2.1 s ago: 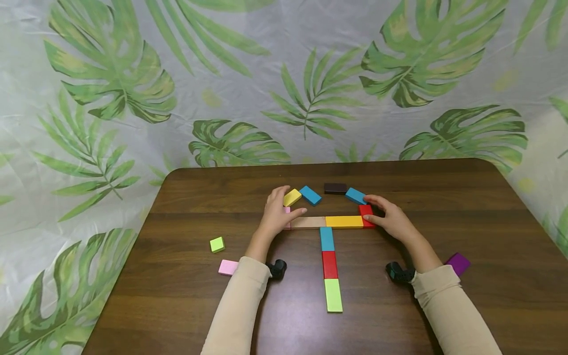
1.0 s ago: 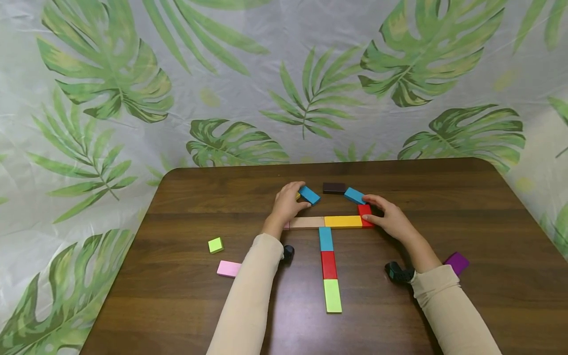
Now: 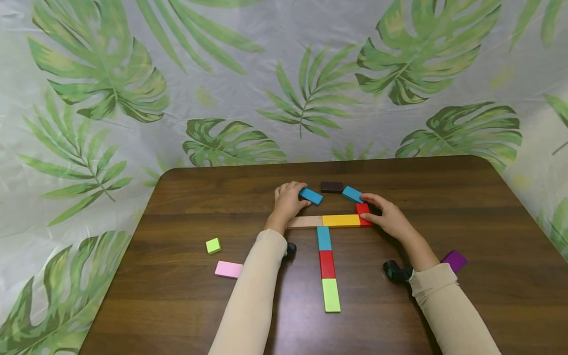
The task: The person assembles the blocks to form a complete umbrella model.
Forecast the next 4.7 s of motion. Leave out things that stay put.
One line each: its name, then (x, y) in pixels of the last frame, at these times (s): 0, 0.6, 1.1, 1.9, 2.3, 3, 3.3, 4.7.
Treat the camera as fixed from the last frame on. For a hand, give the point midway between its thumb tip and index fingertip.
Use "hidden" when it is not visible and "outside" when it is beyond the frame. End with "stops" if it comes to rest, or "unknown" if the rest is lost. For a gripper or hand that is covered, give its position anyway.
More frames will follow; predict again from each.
blue rectangular block: (311, 196) (316, 197) (310, 186) stops

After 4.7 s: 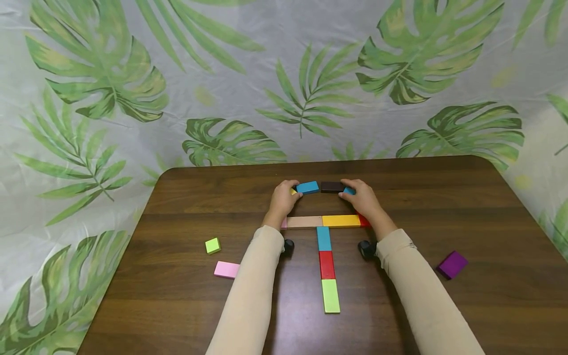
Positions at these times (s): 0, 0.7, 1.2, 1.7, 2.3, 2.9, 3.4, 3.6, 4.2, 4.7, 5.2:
left hand: (305, 188) (305, 188) (304, 183) (294, 188) (284, 213) (283, 216) (282, 217) (283, 217) (277, 211) (249, 219) (227, 246)

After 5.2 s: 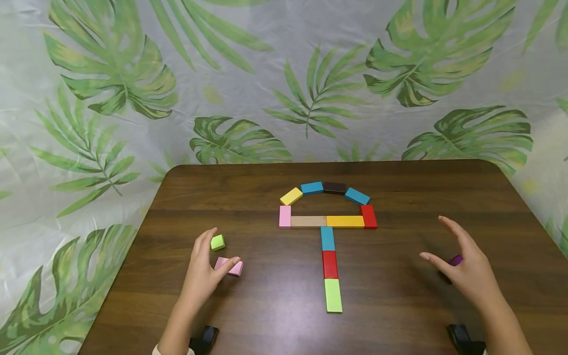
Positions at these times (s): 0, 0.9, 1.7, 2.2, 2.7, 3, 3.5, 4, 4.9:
pink rectangular block: (230, 266) (230, 266) (229, 265) (233, 262) (254, 268) (267, 277) (284, 292) (299, 308) (308, 323)
purple rectangular block: (455, 261) (455, 261) (456, 267) (451, 261) (424, 261) (406, 267) (378, 283) (360, 307) (344, 335)
left hand: (232, 243) (239, 261) (235, 264) (239, 260) (259, 267) (272, 275) (290, 290) (305, 306) (314, 319)
right hand: (434, 236) (458, 257) (458, 267) (451, 262) (425, 260) (407, 266) (378, 284) (359, 306) (343, 333)

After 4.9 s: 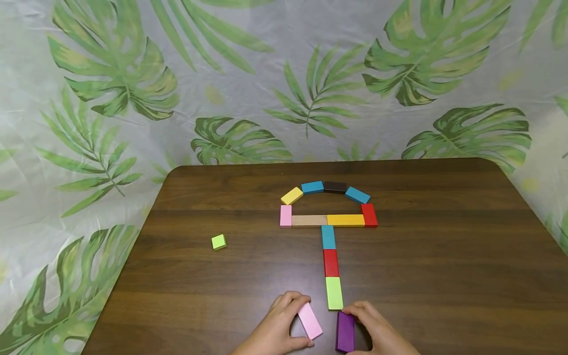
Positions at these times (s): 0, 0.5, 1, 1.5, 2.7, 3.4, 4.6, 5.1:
purple rectangular block: (345, 331) (338, 335) (336, 336) (334, 332) stops
left hand: (315, 317) (317, 318) (314, 314) (313, 313) (308, 300) (268, 262) (224, 242) (230, 241)
right hand: (345, 330) (336, 335) (338, 334) (336, 331) (335, 309) stops

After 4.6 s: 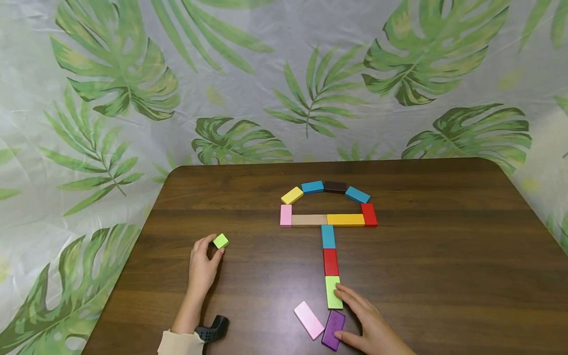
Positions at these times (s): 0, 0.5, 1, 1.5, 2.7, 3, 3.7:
small lime green cube: (220, 241) (224, 238) (252, 247) (273, 260) (290, 282) (292, 284) (296, 288)
left hand: (224, 242) (230, 240) (257, 248) (277, 261) (295, 279) (298, 281) (301, 287)

